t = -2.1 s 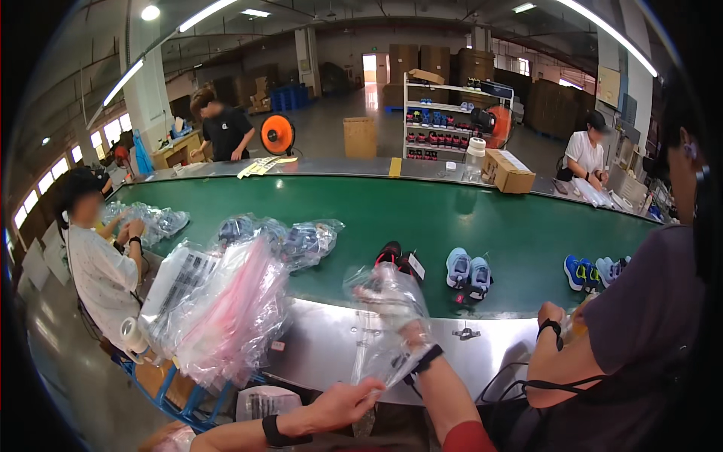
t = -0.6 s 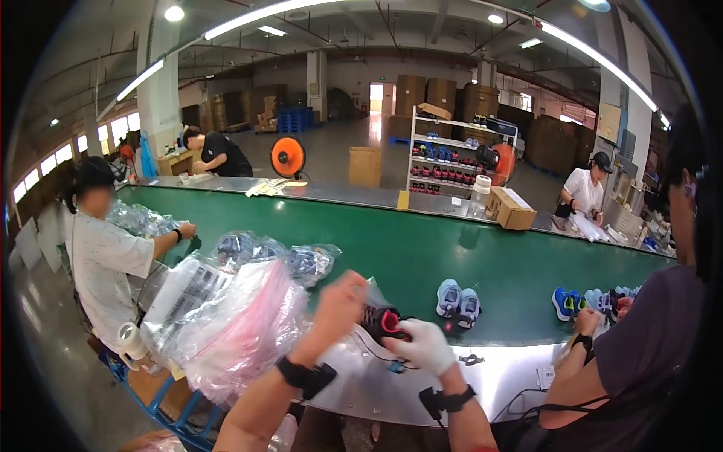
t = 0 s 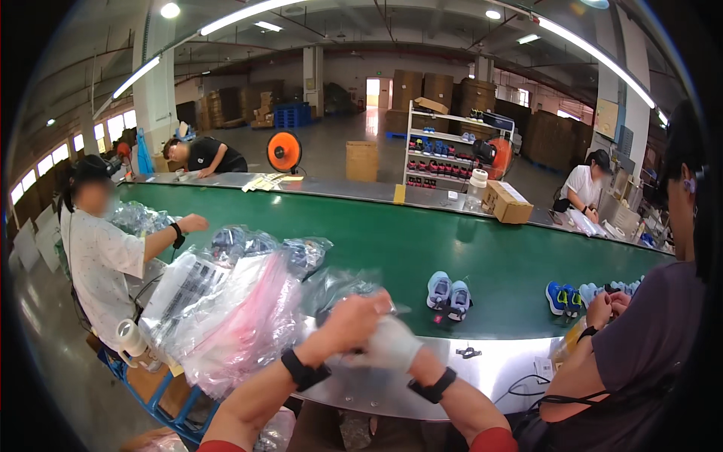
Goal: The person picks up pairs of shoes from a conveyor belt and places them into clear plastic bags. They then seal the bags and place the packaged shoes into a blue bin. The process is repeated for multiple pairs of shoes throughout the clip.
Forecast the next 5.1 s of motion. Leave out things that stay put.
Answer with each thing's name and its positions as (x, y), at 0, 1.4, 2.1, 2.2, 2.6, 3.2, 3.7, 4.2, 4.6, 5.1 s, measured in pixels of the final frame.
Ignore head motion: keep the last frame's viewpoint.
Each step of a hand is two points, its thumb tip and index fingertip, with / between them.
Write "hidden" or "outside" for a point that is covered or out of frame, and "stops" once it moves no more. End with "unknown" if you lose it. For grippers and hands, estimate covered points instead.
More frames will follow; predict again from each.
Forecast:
pair of black and red shoes: (345, 301) (345, 253) (323, 256) stops
clear plastic bag: (341, 298) (356, 268) (326, 258) stops
clear plastic bag: hidden hidden hidden hidden (246, 287) (238, 292) (254, 251) (345, 290) (389, 368) (346, 333)
left hand: (382, 308)/(381, 306) (374, 322)/(380, 315) (270, 348)/(265, 316) (241, 312)/(231, 288) (234, 306)/(230, 301) (216, 315)/(220, 310) (249, 270)/(254, 265) (313, 276)/(317, 271) (426, 396)/(428, 396) (300, 305)/(302, 304)
right hand: (354, 356)/(355, 343) (339, 268)/(350, 262) (365, 329)/(363, 328) (366, 335)/(364, 335) (385, 361)/(383, 360) (396, 366)/(393, 366) (315, 308)/(323, 282) (423, 308)/(426, 298) (357, 336)/(355, 324) (349, 353)/(344, 342)

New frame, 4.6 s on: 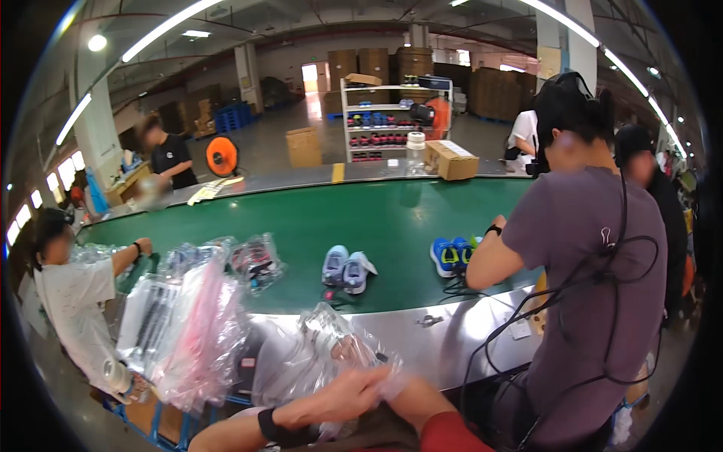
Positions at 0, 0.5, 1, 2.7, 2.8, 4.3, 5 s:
pair of light blue shoes: (346, 270) (346, 270) (334, 270) (296, 322) (299, 319) (269, 265) (269, 265)
clear plastic bag: (328, 356) (285, 335) (294, 346) (289, 323) (296, 320) (272, 266) (272, 266)
clear plastic bag: hidden hidden hidden hidden hidden (363, 335) (344, 285)
left hand: (363, 381)/(367, 380) (227, 311)/(229, 310) (226, 319)/(231, 318) (294, 337)/(294, 339) (285, 332)/(285, 335) (375, 387)/(384, 374) (320, 251)/(311, 243)
right hand: (294, 329)/(290, 318) (285, 348)/(279, 339) (310, 286)/(324, 277) (300, 337)/(288, 328) (301, 334)/(291, 325) (329, 304)/(327, 293) (436, 254)/(445, 247)

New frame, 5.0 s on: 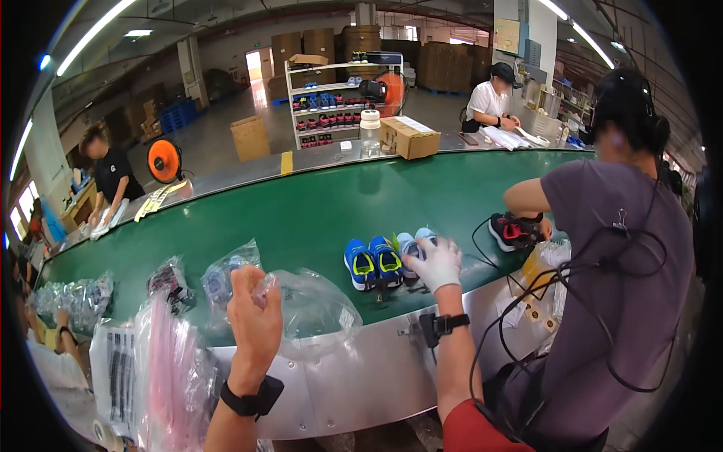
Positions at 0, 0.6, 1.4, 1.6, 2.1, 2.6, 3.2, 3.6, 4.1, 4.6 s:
pair of light blue shoes with green tag: (418, 251) (399, 271) (275, 322) (281, 280) (206, 305) stops
clear plastic bag: (307, 311) (300, 314) (298, 330) (293, 278) (271, 296) stops
pair of blue and lime shoes: (373, 262) (373, 262) (373, 262) (373, 262) (329, 275) (332, 307) hidden hidden hidden hidden
left hand: (270, 284)/(259, 276) (267, 294)/(269, 291) (358, 406)/(361, 378) (331, 396)/(308, 362) outside outside outside outside outside unknown
right hand: (410, 256)/(419, 246) (452, 287)/(424, 272) (282, 344)/(296, 324) (262, 294)/(281, 281) (335, 288)/(345, 270) (356, 306)/(366, 283) (325, 382)/(336, 368) (288, 398)/(289, 397) outside outside

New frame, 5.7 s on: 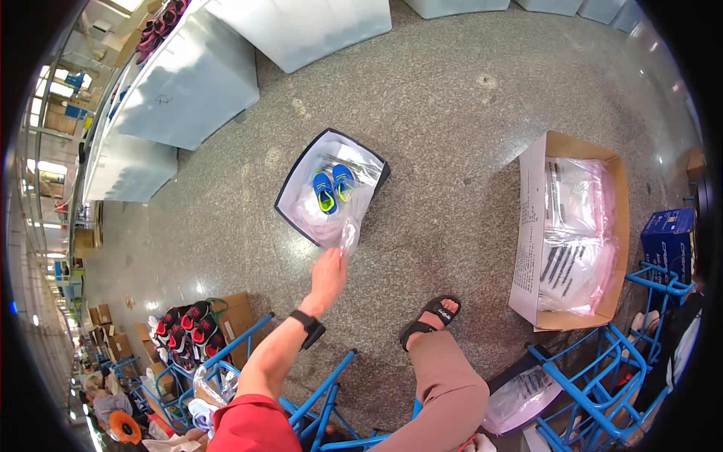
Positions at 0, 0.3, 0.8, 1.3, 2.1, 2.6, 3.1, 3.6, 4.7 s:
clear plastic bag: (348, 220) (395, 287) hidden hidden hidden hidden hidden hidden hidden
left hand: (345, 257)/(341, 255) (372, 299)/(375, 295) unknown
right hand: (473, 444)/(475, 436) (485, 434)/(489, 430) outside unknown

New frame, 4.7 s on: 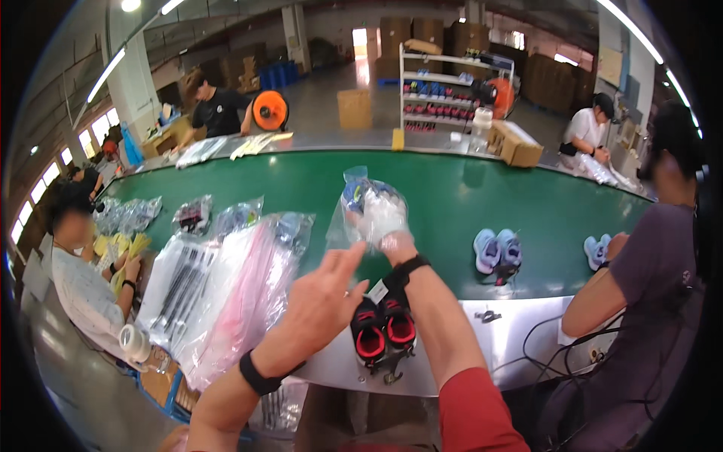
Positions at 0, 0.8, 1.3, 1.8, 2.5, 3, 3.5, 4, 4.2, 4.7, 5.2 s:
pair of blue and lime shoes: (367, 201) hidden hidden hidden hidden (305, 230) stops
clear plastic bag: (367, 211) hidden hidden hidden hidden (305, 235) stops
pair of black and red shoes: (383, 328) (383, 328) (383, 328) (383, 328) (383, 328) (383, 328) (383, 328) (383, 328) (383, 328) (383, 328) (368, 318)
clear plastic bag: hidden (269, 399) (290, 400) (283, 403) (226, 402) (300, 400) (338, 383) (348, 373) (356, 355) (325, 352) (334, 324)
left hand: (364, 288)/(365, 255) (295, 418)/(297, 418) (314, 409)/(315, 407) (310, 408)/(313, 407) (240, 415)/(244, 417) (257, 408)/(262, 419) (344, 390)/(345, 378) outside (379, 444)/(372, 438) (280, 333)/(273, 330) (304, 293)/(307, 275)
right hand: (355, 214)/(367, 206) (421, 336)/(421, 330) (339, 374)/(340, 371) (328, 377)/(328, 373) (425, 371)/(432, 358) (354, 400)/(362, 405) (343, 400)/(339, 393) (346, 335)/(335, 330) (357, 308)/(346, 303) (319, 364)/(319, 352) (354, 348)/(368, 335)

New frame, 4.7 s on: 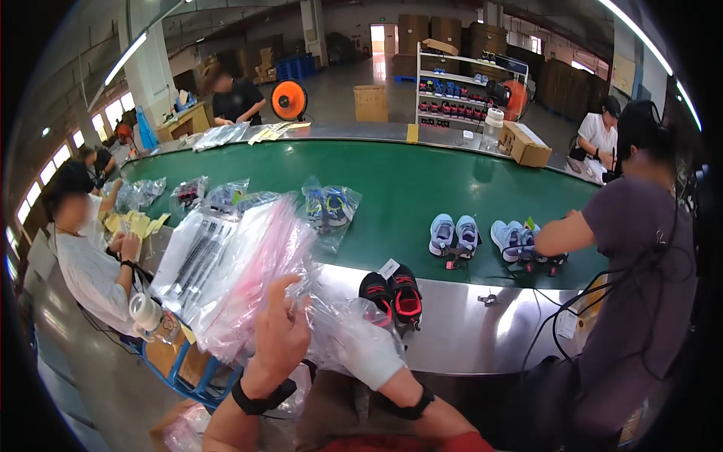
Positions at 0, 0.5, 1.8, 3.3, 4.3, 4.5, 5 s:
pair of black and red shoes: (392, 296) (387, 297) (384, 275) (337, 203) stops
clear plastic bag: (345, 328) (357, 298) (397, 284) (341, 204) stops
clear plastic bag: hidden hidden hidden (244, 252) (241, 277) (199, 261) (257, 202)
left hand: (305, 301)/(299, 298) (335, 258)/(339, 241) (388, 345)/(398, 331) (230, 254)/(224, 253) (226, 310)/(231, 307) (203, 279)/(209, 278) (255, 197)/(269, 194)
right hand: (340, 339)/(340, 326) (371, 327)/(386, 315) (381, 307)/(394, 290) (394, 315)/(391, 312) (414, 315)/(410, 315) (419, 312)/(415, 311) (266, 231)/(269, 234)

